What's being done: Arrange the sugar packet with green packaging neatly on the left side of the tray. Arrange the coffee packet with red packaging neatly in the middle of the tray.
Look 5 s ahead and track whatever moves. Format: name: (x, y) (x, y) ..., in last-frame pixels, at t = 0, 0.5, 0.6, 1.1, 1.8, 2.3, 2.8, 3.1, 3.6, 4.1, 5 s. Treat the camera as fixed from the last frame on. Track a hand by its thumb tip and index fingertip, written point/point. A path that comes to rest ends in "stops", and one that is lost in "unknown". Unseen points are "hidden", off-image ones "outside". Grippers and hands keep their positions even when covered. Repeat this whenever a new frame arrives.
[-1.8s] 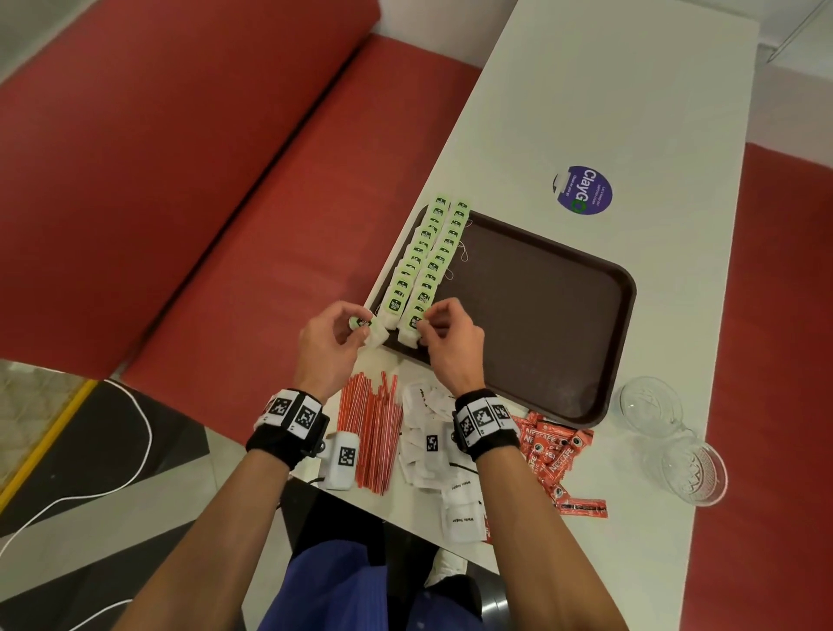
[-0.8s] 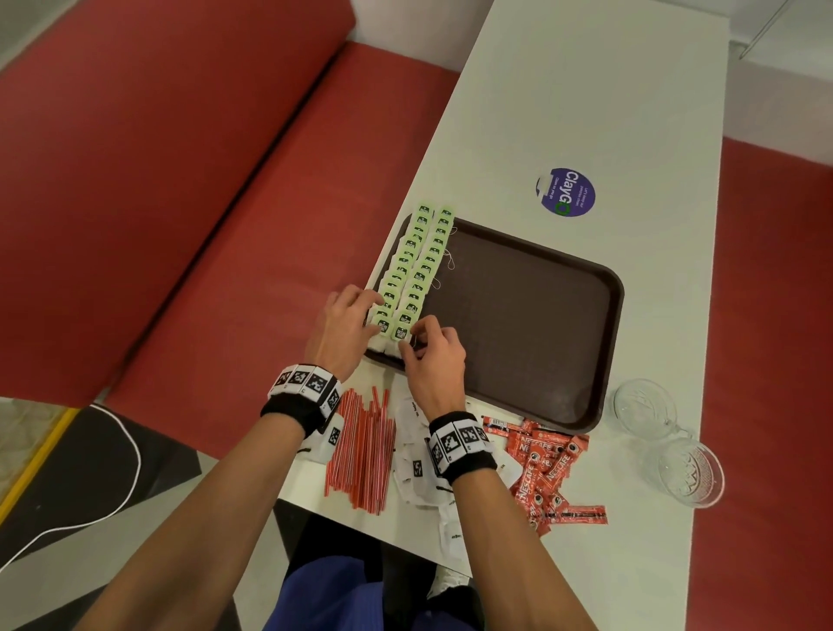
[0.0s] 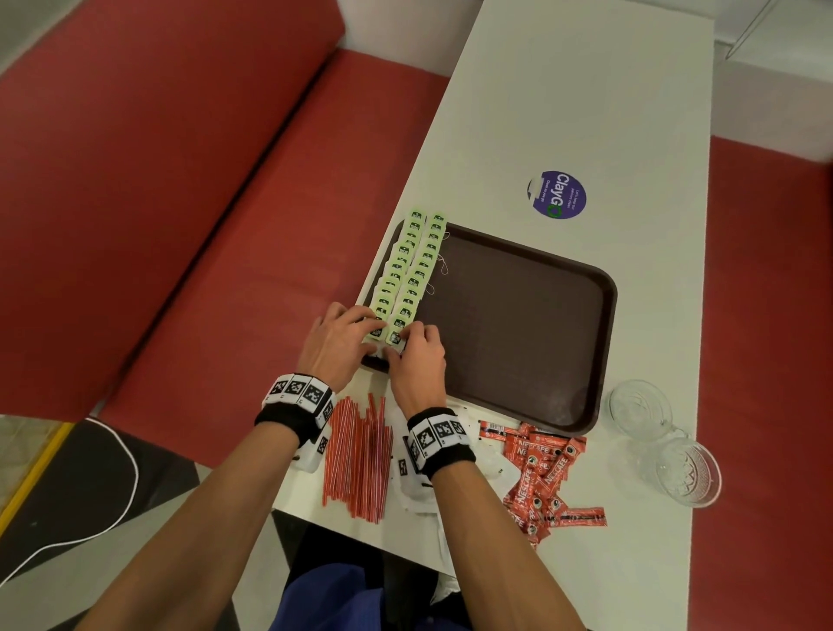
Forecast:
red Nescafe sachet: hidden hidden hidden (561, 523) (604, 532) (653, 578) (622, 560) (590, 547) (516, 393) (483, 251) (469, 243)
red Nescafe sachet: (579, 518) (579, 518) (579, 518) (525, 581) (546, 563) (595, 548) (575, 516) (559, 518) (502, 396) (479, 260) (465, 251)
left hand: (373, 347)/(381, 325) (383, 359)/(386, 350) (401, 379)/(405, 367) (541, 568)/(554, 553) (560, 562)/(568, 545) (603, 577)/(600, 553) (593, 551)/(608, 547) (602, 552)/(595, 542) (538, 416)/(519, 397) (440, 241)/(439, 239) (471, 286)/(465, 251)
right hand: (390, 347)/(403, 336) (406, 349)/(413, 340) (428, 363)/(431, 358) (599, 528)/(579, 498) (609, 562)/(622, 562) (649, 615)/outside (652, 600)/(673, 611) (623, 584)/(644, 594) (551, 431)/(557, 424) (503, 267)/(508, 262) (483, 260)/(489, 255)

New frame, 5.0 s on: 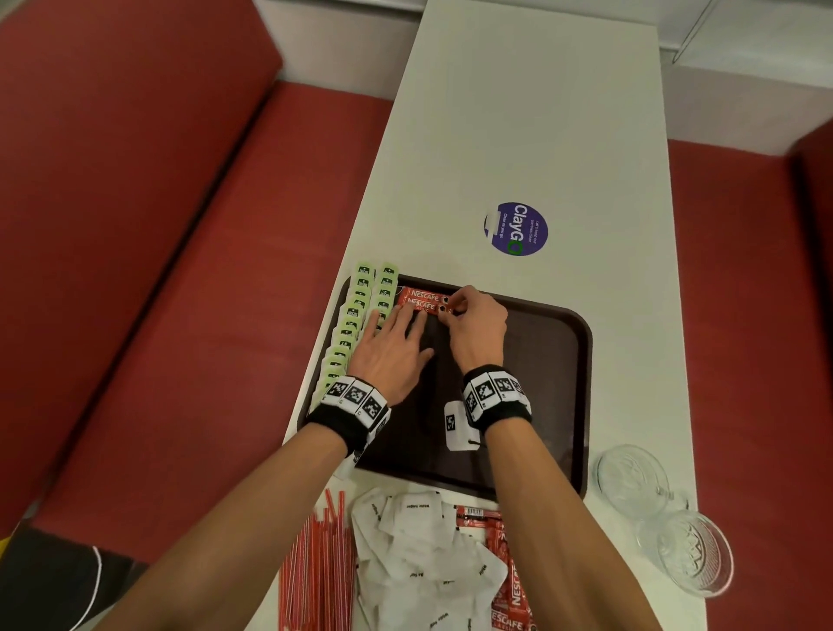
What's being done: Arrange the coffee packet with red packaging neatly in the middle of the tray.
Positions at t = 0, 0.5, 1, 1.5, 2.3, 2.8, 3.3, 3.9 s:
red Nescafe sachet: hidden hidden (556, 539) (563, 541) (599, 546) (595, 557) (468, 442) (441, 330)
red Nescafe sachet: hidden hidden (495, 552) (502, 521) (550, 517) (555, 500) (434, 401) (369, 369)
left hand: (430, 347)/(420, 306) (426, 371)/(427, 346) (487, 577)/(487, 567) (484, 528)/(483, 510) (525, 537)/(537, 551) (573, 535)/(558, 558) (452, 430)/(453, 447) (366, 381)/(371, 359)
right hand: (442, 313)/(449, 306) (484, 337)/(483, 336) (587, 598)/(563, 555) (573, 573)/(563, 556) (601, 567)/(614, 572) (578, 568)/(605, 536) (478, 448)/(486, 448) (467, 337)/(464, 330)

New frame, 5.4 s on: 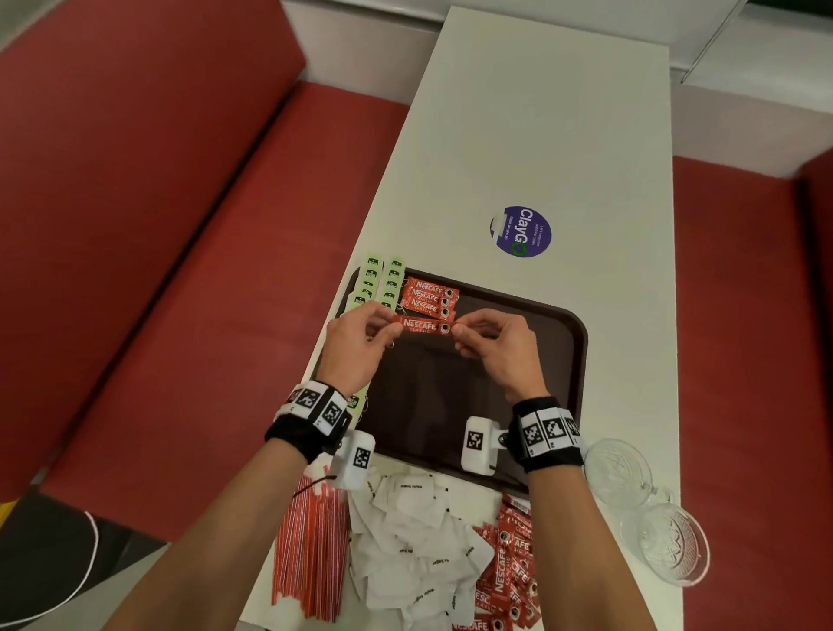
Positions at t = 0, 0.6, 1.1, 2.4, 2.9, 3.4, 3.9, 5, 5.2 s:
red Nescafe sachet: hidden hidden hidden (480, 625) outside (553, 601) (484, 475) (426, 317) (426, 319)
red Nescafe sachet: hidden hidden hidden outside outside (549, 614) (443, 480) (404, 367) (414, 359)
left hand: (399, 327)/(399, 324) (418, 346)/(413, 316) (420, 346)/(411, 315) outside/(467, 612) outside (514, 624)/(543, 609) (470, 485)/(470, 469) (392, 363)/(390, 351) (395, 360)/(397, 346)
right hand: (454, 333)/(454, 331) (449, 317)/(453, 321) (452, 314)/(455, 321) outside outside outside (483, 499)/(500, 487) (453, 318)/(451, 317) (454, 311)/(457, 311)

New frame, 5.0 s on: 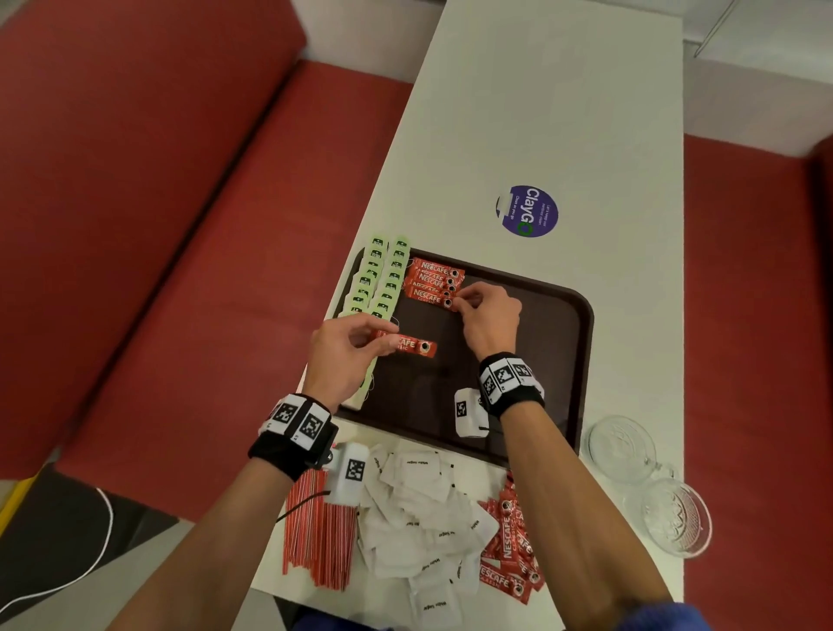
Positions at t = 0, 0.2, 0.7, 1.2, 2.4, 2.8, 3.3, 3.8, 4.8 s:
red Nescafe sachet: (410, 345) (420, 338) (429, 327) (431, 307) (427, 301) stops
red Nescafe sachet: hidden hidden hidden hidden hidden (528, 550) (576, 531) (478, 414) (432, 310)
red Nescafe sachet: hidden hidden hidden hidden hidden hidden (589, 505) (471, 422) (388, 369)
red Nescafe sachet: hidden hidden hidden hidden hidden (529, 512) (529, 537) (466, 429) (380, 387)
left hand: (398, 341)/(396, 330) (401, 338)/(403, 325) (410, 321)/(413, 312) (437, 340)/(432, 307) (523, 522)/(498, 486) (522, 512)/(522, 514) (508, 520)/(515, 510) (444, 396)/(453, 397) (360, 355)/(356, 348)
right hand: (458, 298)/(457, 297) (460, 291)/(463, 290) (447, 331)/(454, 328) (451, 311)/(456, 310) (510, 568)/(546, 534) (550, 562)/(550, 549) (614, 540)/(617, 514) (490, 429)/(504, 416) (453, 314)/(455, 314)

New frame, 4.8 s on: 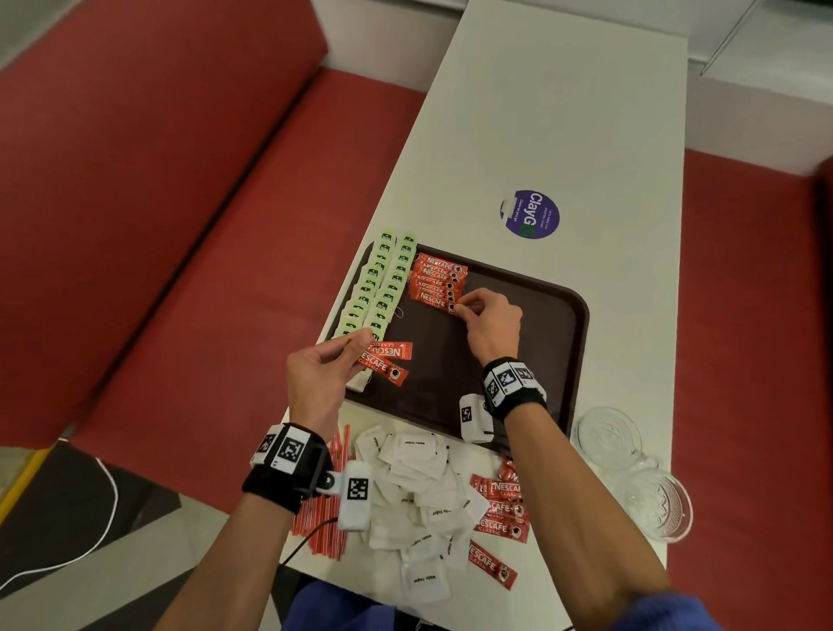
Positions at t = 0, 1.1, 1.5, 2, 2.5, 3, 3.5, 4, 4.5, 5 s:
red Nescafe sachet: (391, 350) (416, 327) (433, 314) (423, 311) stops
red Nescafe sachet: (383, 367) (438, 367) (406, 361) (405, 338) (430, 326) (426, 315) stops
left hand: (365, 335)/(362, 331) (426, 350)/(426, 343) (390, 354)/(387, 345) (383, 338)/(387, 327) (409, 313)/(409, 305) (438, 347)/(432, 315) (435, 341)/(428, 311) (443, 412)/(452, 405) (480, 567)/(487, 561) (500, 583)/(499, 570)
right hand: (454, 307)/(457, 307) (422, 333)/(425, 331) (439, 311)/(437, 310) (430, 295)/(436, 297) (451, 334)/(455, 328) (447, 320)/(453, 314) (448, 314)/(453, 308) (498, 404)/(495, 403) (498, 588)/(507, 573) (510, 605)/(515, 603)

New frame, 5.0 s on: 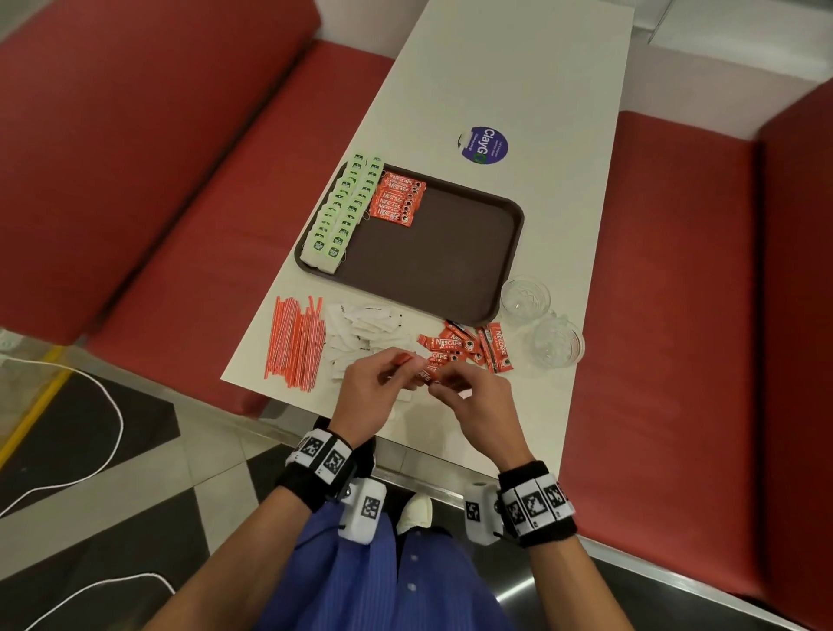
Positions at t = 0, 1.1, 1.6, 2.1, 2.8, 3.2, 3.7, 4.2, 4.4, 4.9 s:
red Nescafe sachet: hidden (452, 333) (406, 290) (381, 218) (387, 217) (381, 208) stops
red Nescafe sachet: hidden hidden (382, 274) (358, 248) (341, 249) (351, 243) (388, 226) (384, 223) (384, 222) (380, 210)
red Nescafe sachet: (422, 371) (410, 378) (386, 297) (349, 263) (335, 264) (348, 259) (352, 252) (352, 243) (358, 240) (373, 223)
left hand: (419, 361)/(422, 360) (389, 361)/(405, 361) (383, 268)/(391, 284) (349, 233)/(346, 242) (316, 241)/(325, 245) (329, 233)/(335, 239) (345, 246)/(345, 235) (349, 243)/(346, 227) (349, 235)/(353, 223) (365, 219)/(367, 211)
right hand: (431, 390)/(433, 385) (453, 351)/(462, 348) (401, 292)/(405, 286) (400, 227)/(400, 224) (405, 221)/(406, 218) (367, 220)/(368, 228) (402, 232)/(403, 229) (399, 225)/(399, 221) (398, 222)/(401, 219) (389, 205)/(394, 210)

